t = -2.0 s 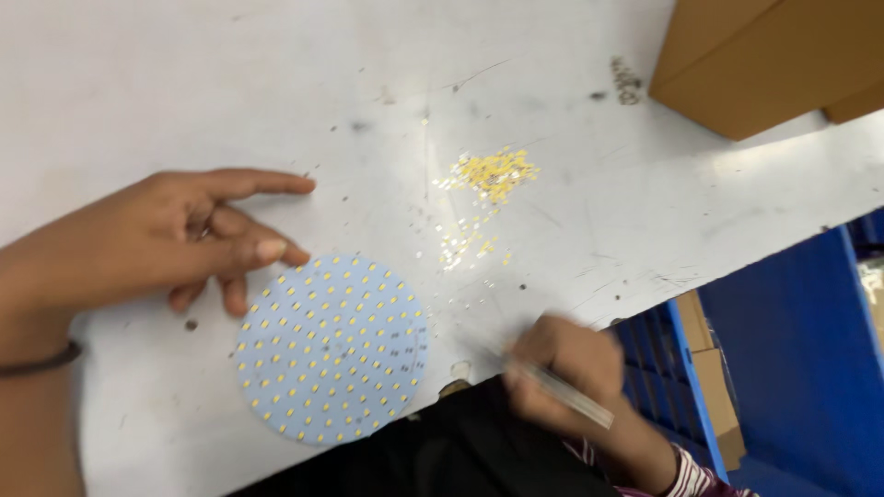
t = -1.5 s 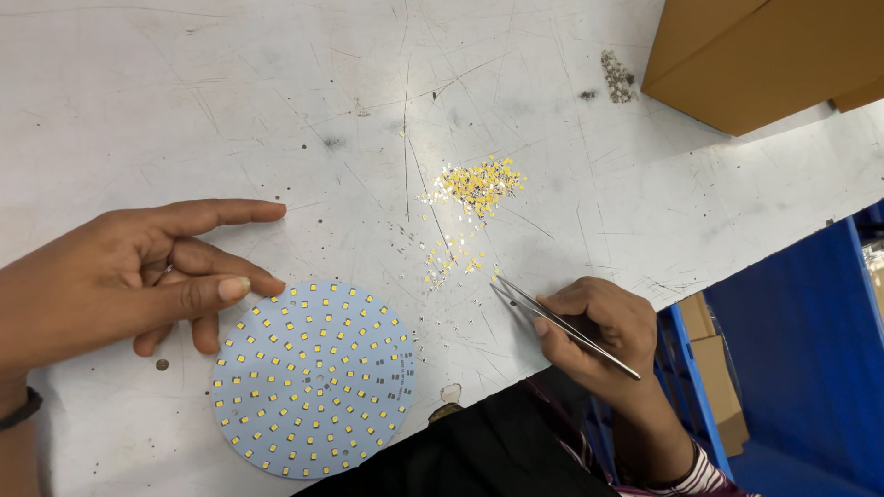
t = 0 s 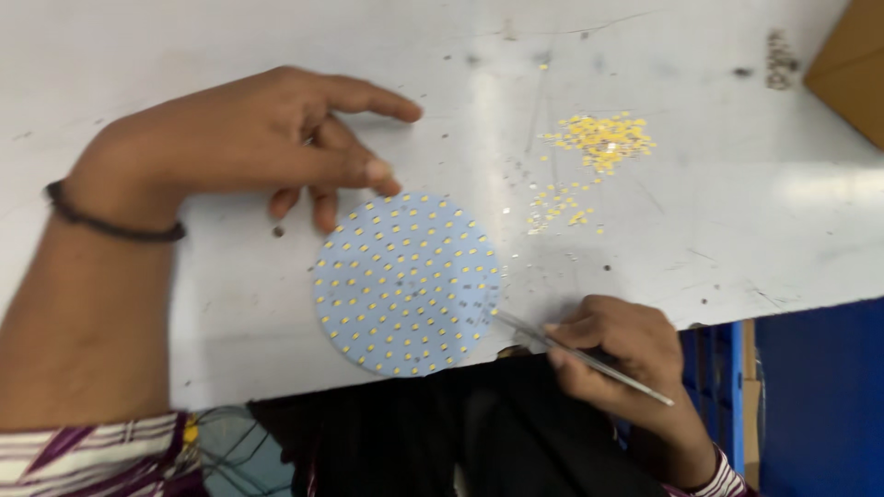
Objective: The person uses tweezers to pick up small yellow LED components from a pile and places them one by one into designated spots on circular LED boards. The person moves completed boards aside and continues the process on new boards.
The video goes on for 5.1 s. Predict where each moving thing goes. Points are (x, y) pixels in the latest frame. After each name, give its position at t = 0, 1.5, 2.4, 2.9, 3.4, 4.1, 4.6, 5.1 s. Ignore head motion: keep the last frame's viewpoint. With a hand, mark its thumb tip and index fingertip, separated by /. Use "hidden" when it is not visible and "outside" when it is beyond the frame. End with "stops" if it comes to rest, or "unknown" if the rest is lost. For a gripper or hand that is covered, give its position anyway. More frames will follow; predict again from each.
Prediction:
metal tweezers: (586, 359) (697, 285) (650, 303) (651, 303) (561, 360) (670, 247) (637, 275) (630, 271)
left hand: (374, 181)/(409, 115) (403, 167)/(403, 113) (412, 165)/(416, 110) (416, 167)/(424, 109) (390, 171)/(427, 110) (416, 156)/(424, 104) stops
right hand: (547, 348)/(565, 343) (662, 279)/(679, 267) (613, 293)/(634, 284) (614, 294)/(631, 284) (524, 349)/(544, 337) (633, 223)/(660, 214) (604, 261)/(617, 253) (594, 260)/(610, 249)

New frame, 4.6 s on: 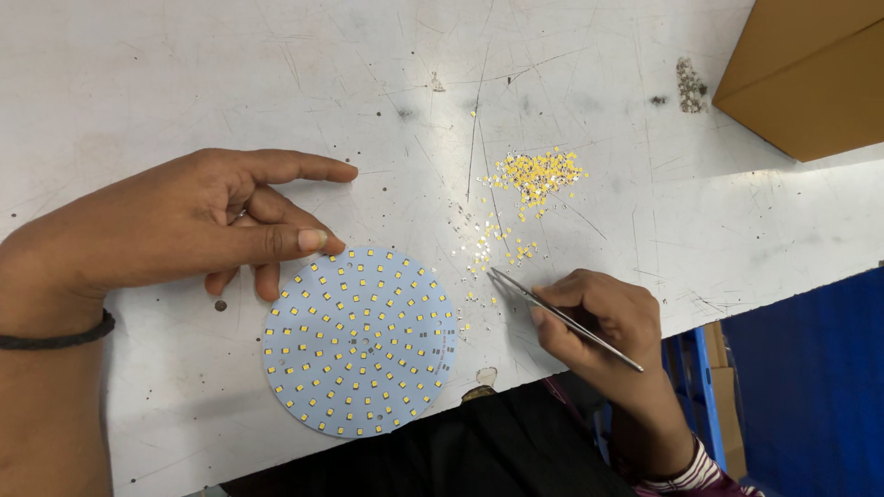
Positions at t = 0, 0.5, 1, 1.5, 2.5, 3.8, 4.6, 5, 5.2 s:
metal tweezers: (566, 319) (559, 316) (553, 325) (513, 382) (544, 361) (519, 408) (566, 350) (534, 373) (534, 379)
left hand: (336, 240)/(344, 178) (334, 240)/(342, 179) (328, 246)/(341, 178) (303, 248)/(342, 173) (322, 243)/(341, 177) (305, 244)/(339, 175) (325, 243)/(336, 175) (308, 247)/(338, 180) (319, 249)/(340, 179)
right hand: (535, 308)/(546, 299) (525, 309)/(539, 295) (522, 318)/(534, 307) (479, 384)/(491, 368) (514, 363)/(525, 349) (485, 397)/(505, 387) (532, 343)/(550, 333) (501, 373)/(517, 363) (499, 379)/(516, 370)

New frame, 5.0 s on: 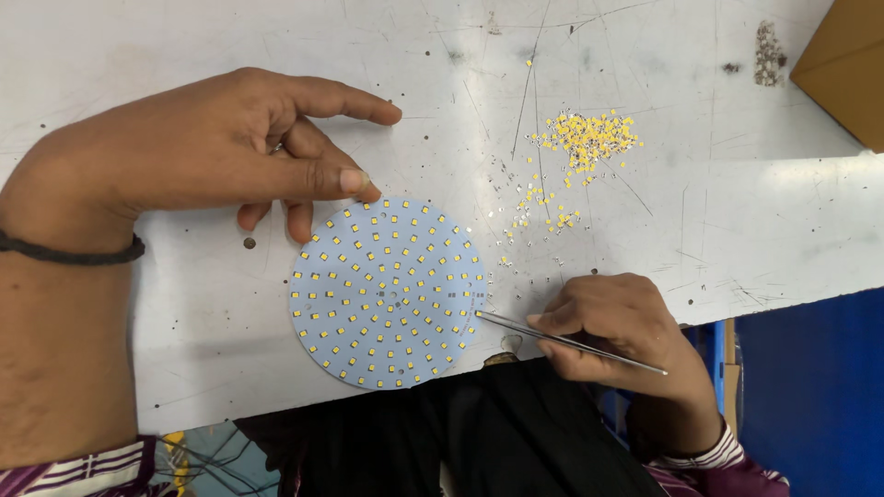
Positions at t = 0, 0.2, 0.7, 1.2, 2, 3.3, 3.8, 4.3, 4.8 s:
metal tweezers: (572, 344) (572, 350) (609, 306) (595, 301) (544, 322) (674, 241) (631, 297) (606, 286) (603, 299)
left hand: (355, 185)/(386, 120) (364, 188)/(387, 121) (381, 183)/(388, 120) (380, 180)/(387, 118) (369, 193)/(396, 116) (377, 170)/(400, 107) (361, 186)/(390, 115) (364, 188)/(389, 122) (357, 183)/(394, 111)
right hand: (537, 341)/(554, 332) (535, 346)/(554, 338) (577, 297)/(592, 289) (560, 299)/(574, 281) (510, 332)/(511, 309) (645, 227)/(652, 219) (594, 285)/(612, 277) (569, 278)/(589, 267) (565, 292)/(582, 284)

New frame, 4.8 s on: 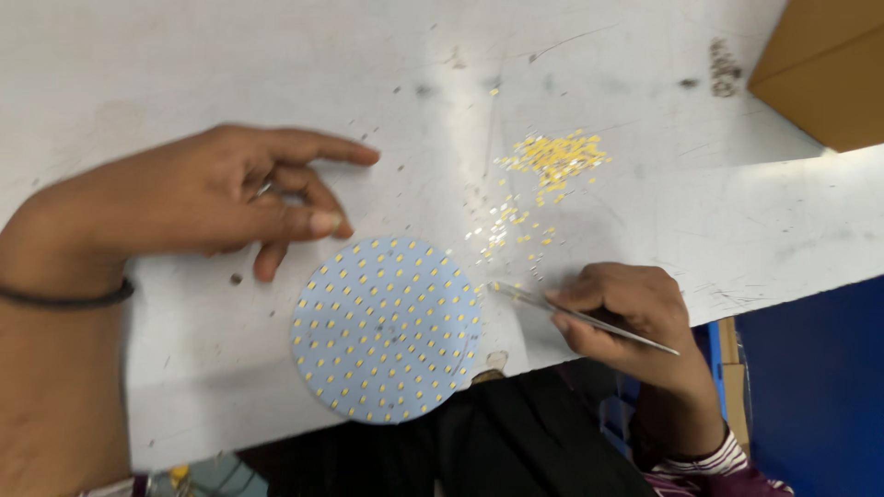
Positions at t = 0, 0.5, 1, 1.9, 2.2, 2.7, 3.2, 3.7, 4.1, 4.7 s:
metal tweezers: (587, 319) (566, 347) (589, 341) (587, 307) (583, 251) (609, 221) (619, 238) (670, 313) (681, 264) (693, 260)
round board with yellow LEDs: (385, 330) (385, 330) (385, 330) (318, 325) (161, 326) (202, 286) outside outside stops
left hand: (342, 230)/(375, 158) (342, 228)/(380, 157) (342, 228)/(376, 158) (336, 456)/(367, 399) (151, 434)/(213, 373) (157, 352)/(205, 310) outside outside outside outside
right hand: (551, 314)/(566, 306) (542, 360)/(550, 347) (554, 347)/(567, 338) (558, 298)/(565, 275) (564, 263)/(573, 248) (592, 221)/(608, 211) (594, 240)/(612, 232) (637, 293)/(654, 296) (666, 243)/(669, 260) (672, 238)/(681, 247)

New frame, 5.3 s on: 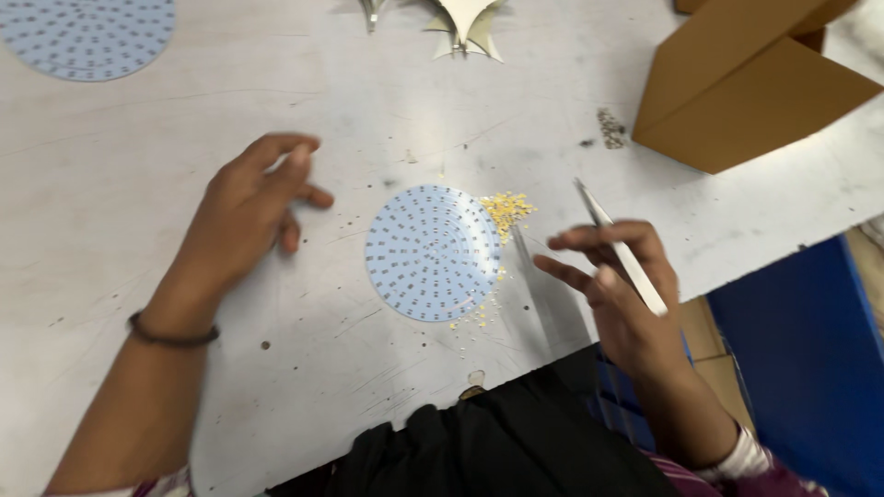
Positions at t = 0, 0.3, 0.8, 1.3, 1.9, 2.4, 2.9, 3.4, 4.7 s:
metal tweezers: (622, 248) (593, 230) (539, 242) (476, 393) (418, 177) (470, 248) (507, 82) (617, 81) (624, 180)
empty round blue board: (432, 253) (432, 253) (368, 267) (305, 309) (303, 296) (303, 296) (366, 249) (393, 240) (393, 240)
pile of tiny yellow LEDs: (506, 211) (506, 211) (506, 211) (506, 211) (506, 211) (522, 204) (525, 170) stops
left hand: (305, 151)/(318, 147) (286, 204)/(321, 204) (196, 181)/(261, 185) (143, 186)/(206, 195) (167, 184)/(210, 193) (110, 291)/(155, 265) (255, 299)/(255, 266) (515, 127)/(520, 118) (526, 174)/(513, 183)
right hand: (601, 274)/(600, 242) (578, 243)/(574, 218) (517, 272)/(501, 233) (485, 430)/(466, 424) (397, 228)/(403, 187) (480, 302)/(472, 277) (495, 84)/(472, 97) (658, 70)/(636, 83) (626, 179)/(585, 158)

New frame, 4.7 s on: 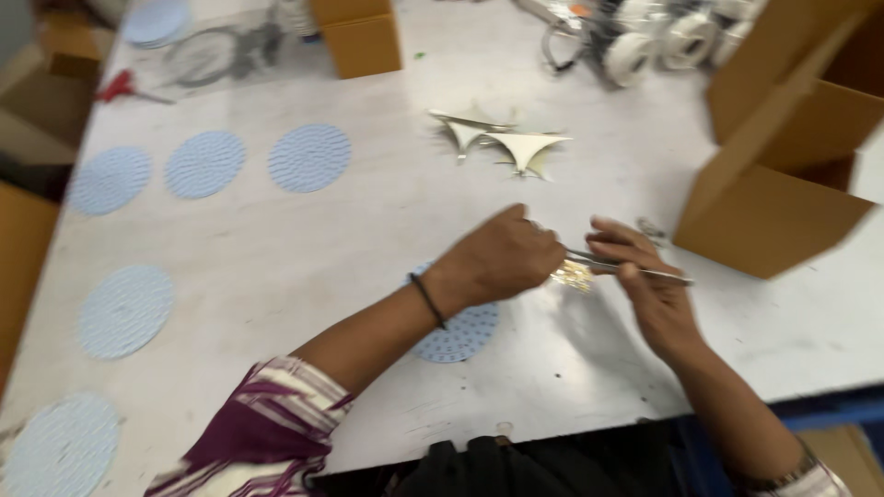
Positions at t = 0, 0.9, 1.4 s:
metal tweezers: (624, 268) (465, 356) (481, 338)
left hand: (546, 259)/(537, 265) (397, 407)/(396, 394) (374, 364)/(359, 363)
right hand: (622, 266)/(594, 251) (447, 371)/(435, 356) (485, 337)/(479, 340)

